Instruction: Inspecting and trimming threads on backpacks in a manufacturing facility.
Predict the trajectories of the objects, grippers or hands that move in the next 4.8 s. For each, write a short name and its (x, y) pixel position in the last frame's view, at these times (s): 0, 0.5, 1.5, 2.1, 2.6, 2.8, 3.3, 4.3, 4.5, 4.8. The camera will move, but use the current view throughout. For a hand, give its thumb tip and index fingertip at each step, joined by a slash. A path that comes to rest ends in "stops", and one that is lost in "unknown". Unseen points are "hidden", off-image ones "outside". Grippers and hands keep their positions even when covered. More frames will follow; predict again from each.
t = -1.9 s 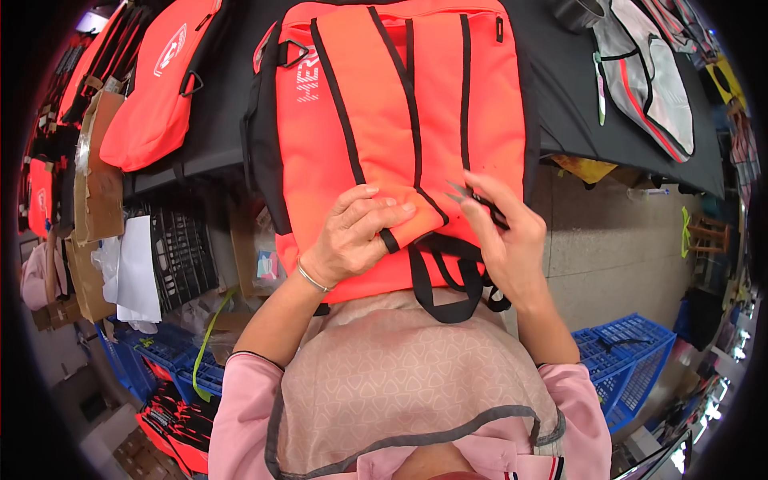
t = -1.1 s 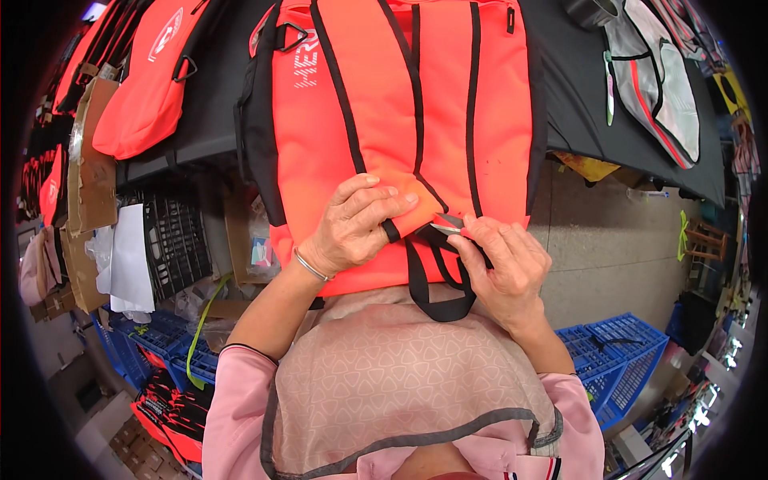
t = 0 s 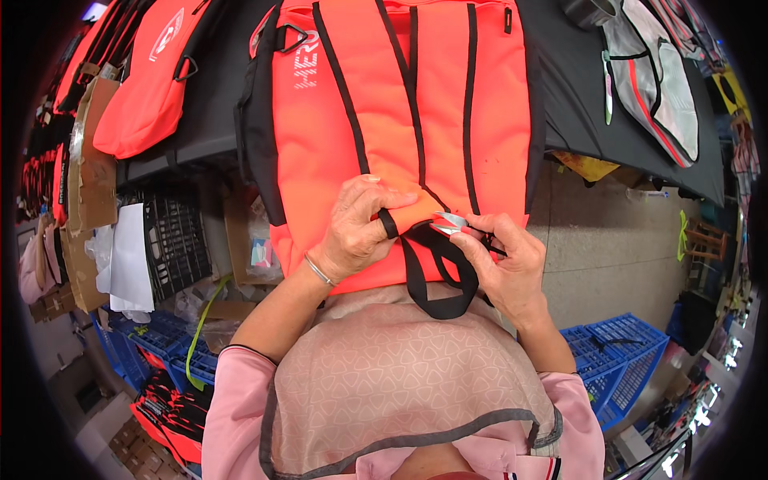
black thread snips with orange cord: (470, 232) (468, 230) (465, 210) (464, 206) (462, 200) (458, 199) (453, 196) (454, 198) (451, 199) (461, 199)
left hand: (398, 221)/(416, 212) (397, 220)/(410, 214) (415, 225)/(422, 203) (412, 228)/(422, 207) stops
right hand: (455, 238)/(472, 222) (454, 235)/(470, 221) (454, 217)/(471, 207) (452, 208)/(461, 208) (453, 206)/(465, 198) (449, 203)/(456, 199) (442, 199)/(446, 199) (445, 198)/(450, 198) (444, 199)/(451, 202) (452, 201)/(459, 202)

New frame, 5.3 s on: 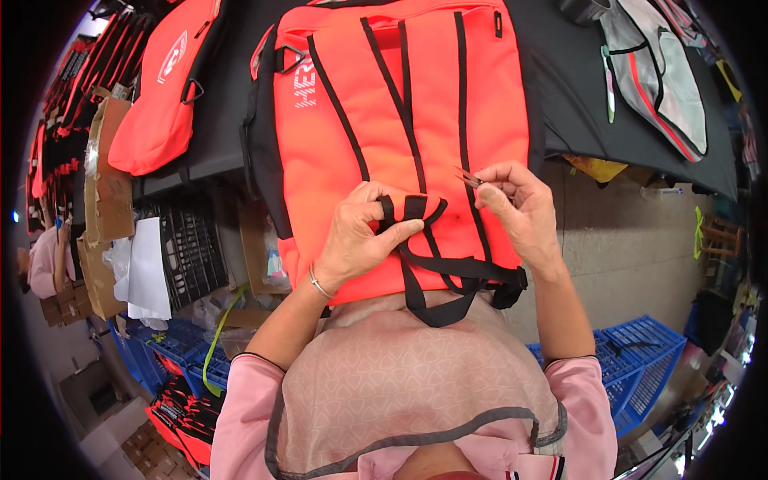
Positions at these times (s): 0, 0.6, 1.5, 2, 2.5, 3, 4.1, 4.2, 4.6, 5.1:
black thread snips with orange cord: (482, 185) (508, 212) (407, 170) (438, 255) (437, 243) (439, 270) (466, 230) (461, 238) (452, 243) (447, 242)
left hand: (418, 226)/(413, 211) (405, 189)/(398, 208) (411, 203)/(388, 229) (413, 213)/(410, 234) (416, 221)/(426, 229) (418, 224)/(427, 228) (421, 227)/(422, 234) (420, 226)/(421, 233) (421, 226)/(423, 231) (422, 229)/(412, 248)
right hand: (471, 194)/(476, 184) (513, 214)/(502, 199) (399, 174)/(401, 164) (451, 241)/(426, 232) (431, 245)/(432, 240) (447, 249)/(430, 245) (459, 247)/(468, 219) (464, 248)/(467, 223) (458, 251)/(453, 236) (451, 253)/(453, 249)

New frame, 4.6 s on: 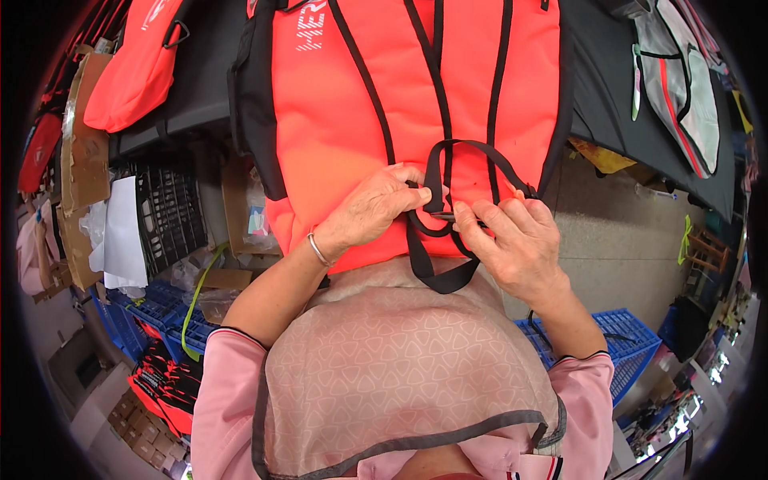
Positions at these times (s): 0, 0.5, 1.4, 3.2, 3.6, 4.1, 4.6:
neon orange backpack with black trim: (414, 115) (415, 115) (414, 113) (419, 101) stops
black thread snips with orange cord: (461, 218) (456, 217) (439, 255) (536, 258) (478, 189) (492, 191) (486, 200)
left hand: (427, 195)/(427, 200) (428, 199)/(413, 218) (431, 190)/(424, 202) (418, 189)/(455, 177) (417, 201)/(448, 180) (421, 207)/(447, 192) (416, 208)/(443, 191)
right hand: (466, 227)/(464, 211) (459, 229)/(463, 225) (449, 232)/(435, 218) (501, 278)/(511, 237) (466, 199)/(488, 182) (475, 198)/(494, 186) (476, 207)/(491, 195)

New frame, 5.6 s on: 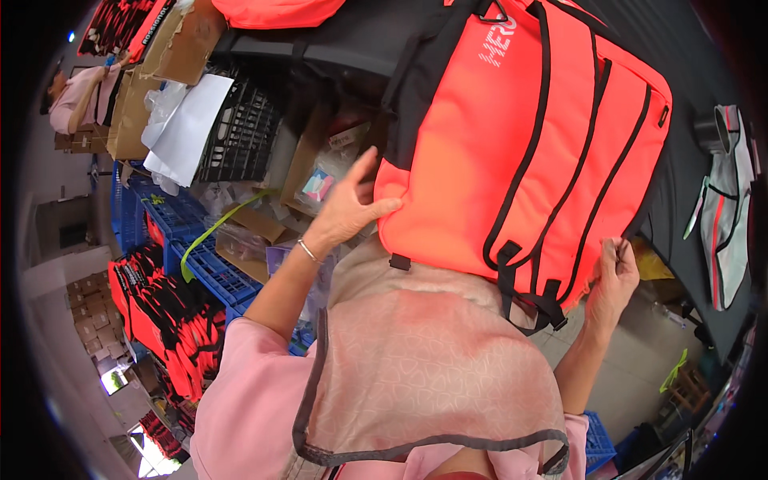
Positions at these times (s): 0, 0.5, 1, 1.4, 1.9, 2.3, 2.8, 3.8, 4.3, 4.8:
neon orange backpack with black trim: (518, 168) (522, 146) (536, 139) (535, 148) (530, 154) (544, 151) (535, 149) (540, 152) (537, 151) (543, 146)
black thread snips with orange cord: (619, 252) (551, 214) (547, 208) (641, 238) (570, 300) (590, 286) (597, 262) (593, 270) (631, 300) (650, 255)
left hand: (399, 199)/(375, 152) (398, 200)/(407, 184) (444, 56)/(449, 31) (527, 200)/(546, 186) (525, 259)/(562, 252) (568, 232)/(557, 233) (564, 222)/(539, 221) (577, 212)/(540, 212) (572, 197)/(533, 200) (548, 193)/(536, 195)
right hand: (609, 240)/(604, 245) (530, 204)/(531, 212) (524, 199)/(521, 206) (627, 220)/(613, 225) (545, 291)/(560, 280) (567, 277)/(602, 254) (591, 267)/(597, 249) (575, 250)/(583, 260) (615, 279)/(607, 291) (641, 235)/(634, 239)

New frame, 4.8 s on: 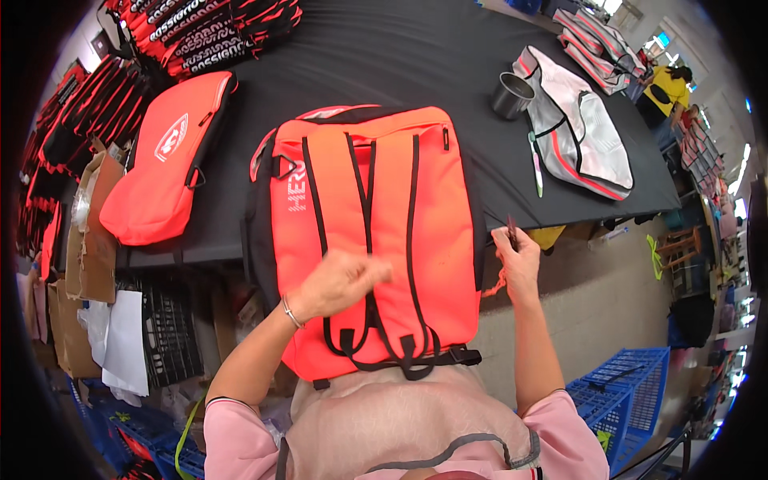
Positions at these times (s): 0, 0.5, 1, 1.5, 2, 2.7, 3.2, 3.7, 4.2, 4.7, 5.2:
neon orange backpack with black trim: (372, 238) (369, 240) (369, 239) (356, 244) (331, 224) (332, 226) (317, 235) (334, 206) (328, 229) stops
black thread snips with orange cord: (514, 236) (473, 219) (474, 147) (483, 132) stops
green and white toothbrush: (536, 166) (536, 166) (536, 166) (539, 150) (547, 94) (531, 88) (542, 94) (520, 107) (442, 154) (420, 165) (416, 163)
left hand: (386, 271)/(385, 276) (377, 258)/(382, 220) (320, 272)/(324, 243) (290, 341)/(266, 313) (210, 261)/(211, 263) (218, 258)/(218, 262) (213, 242)/(202, 249) (377, 161)/(369, 119) (392, 221)/(391, 186) stops
right hand: (497, 230)/(495, 237) (463, 220)/(474, 197) (469, 156)/(477, 141) (531, 174)/(542, 170) (555, 111)/(554, 109) (550, 94)/(550, 97) (553, 105)/(552, 104) (531, 137)/(527, 124) (476, 179)/(470, 164) (460, 183)/(460, 180) (454, 181)/(454, 181)

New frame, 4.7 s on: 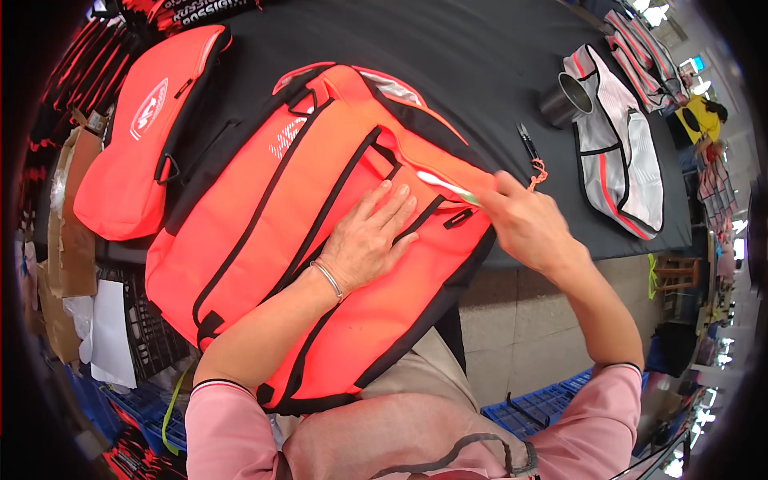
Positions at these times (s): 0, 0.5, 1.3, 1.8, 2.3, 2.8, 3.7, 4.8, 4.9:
neon orange backpack with black trim: (322, 238) (323, 237) (327, 243) (324, 244) (321, 240) (321, 242) (333, 240) (319, 213) (308, 210)
green and white toothbrush: (458, 191) (454, 186) (476, 203) (373, 135) (365, 134) (423, 168) (433, 179) (573, 158) (566, 156)
left hand: (409, 236)/(411, 198) (411, 238)/(414, 201) (342, 195)/(346, 158) (347, 195)/(349, 163) (348, 192)/(348, 160) (344, 192)/(345, 162) (345, 191)/(346, 161) (318, 143)/(311, 121) (311, 133)/(300, 113)
right hand: (498, 210)/(499, 206) (491, 206)/(491, 204) (501, 217)/(503, 209) (408, 158)/(402, 151) (402, 154)/(398, 147) (465, 189)/(457, 180) (475, 204)/(472, 197) (576, 186)/(578, 172) (573, 179)/(571, 167)

